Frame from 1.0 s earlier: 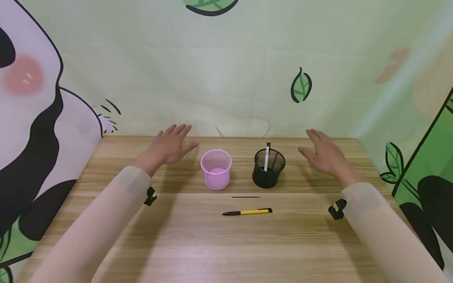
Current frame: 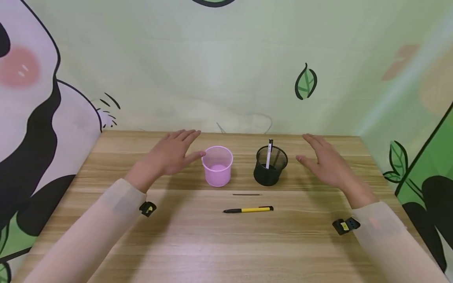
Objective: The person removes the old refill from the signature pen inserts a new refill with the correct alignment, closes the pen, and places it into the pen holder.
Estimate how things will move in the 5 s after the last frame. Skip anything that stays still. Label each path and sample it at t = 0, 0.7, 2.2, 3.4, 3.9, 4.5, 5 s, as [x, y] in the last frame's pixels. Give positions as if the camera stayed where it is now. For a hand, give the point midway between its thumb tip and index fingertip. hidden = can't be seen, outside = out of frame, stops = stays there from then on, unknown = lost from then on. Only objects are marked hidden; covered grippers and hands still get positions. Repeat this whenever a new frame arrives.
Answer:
left hand: [202, 142] [214, 152] [237, 193] [238, 204] [237, 202] stops

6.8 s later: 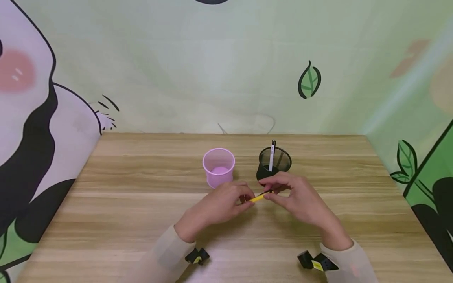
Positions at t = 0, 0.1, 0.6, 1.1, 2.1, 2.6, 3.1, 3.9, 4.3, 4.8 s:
yellow pen barrel: [258, 198] [258, 198] [258, 197] [255, 190] [251, 183] [252, 184] [252, 181] [248, 182] [244, 181] [240, 181]
left hand: [250, 198] [249, 198] [248, 198] [246, 195] [247, 192] [248, 191] [249, 190] [246, 190] [245, 190] [242, 187]
right hand: [257, 186] [257, 186] [257, 184] [256, 185] [245, 202] stops

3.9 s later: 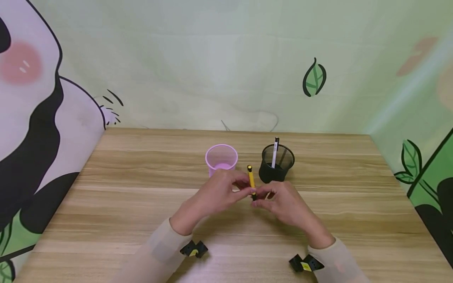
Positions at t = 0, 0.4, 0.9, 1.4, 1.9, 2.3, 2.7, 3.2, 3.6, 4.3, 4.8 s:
yellow pen barrel: [251, 178] [247, 177] [243, 178] [241, 178] [241, 180] [240, 181] [240, 184] [239, 190] stops
black pen grip and tip: [254, 197] [255, 196] [255, 198] [256, 197] [258, 196] [260, 195] [261, 194] stops
left hand: [249, 187] [247, 186] [245, 183] [241, 178] [242, 180] [242, 183] [243, 187] [244, 191] stops

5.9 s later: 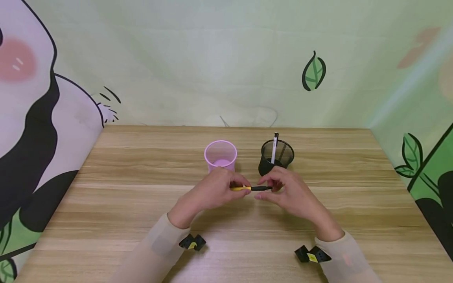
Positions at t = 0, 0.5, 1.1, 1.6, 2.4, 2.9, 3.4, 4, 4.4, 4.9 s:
right hand: [252, 187] [259, 190] [264, 190] [263, 191] [261, 189] stops

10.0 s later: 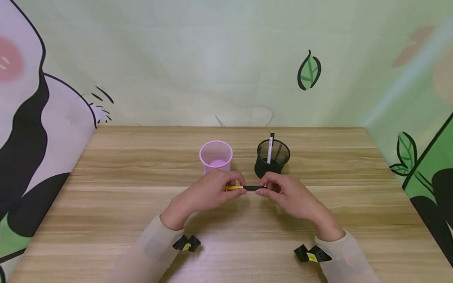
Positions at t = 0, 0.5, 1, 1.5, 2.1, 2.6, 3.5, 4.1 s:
yellow pen barrel: [230, 188] [230, 188] [230, 187] [230, 187] [228, 186] [226, 183] [219, 177] [219, 176]
black pen grip and tip: [253, 188] [254, 188] [253, 188] [255, 186] [256, 185] [259, 183] [268, 177] [268, 179]
left hand: [242, 187] [242, 187] [242, 186] [242, 186] [241, 185] [238, 183] [232, 177] [231, 176]
right hand: [253, 188] [253, 188] [253, 189] [255, 187] [256, 187] [259, 184] [268, 179] [267, 180]

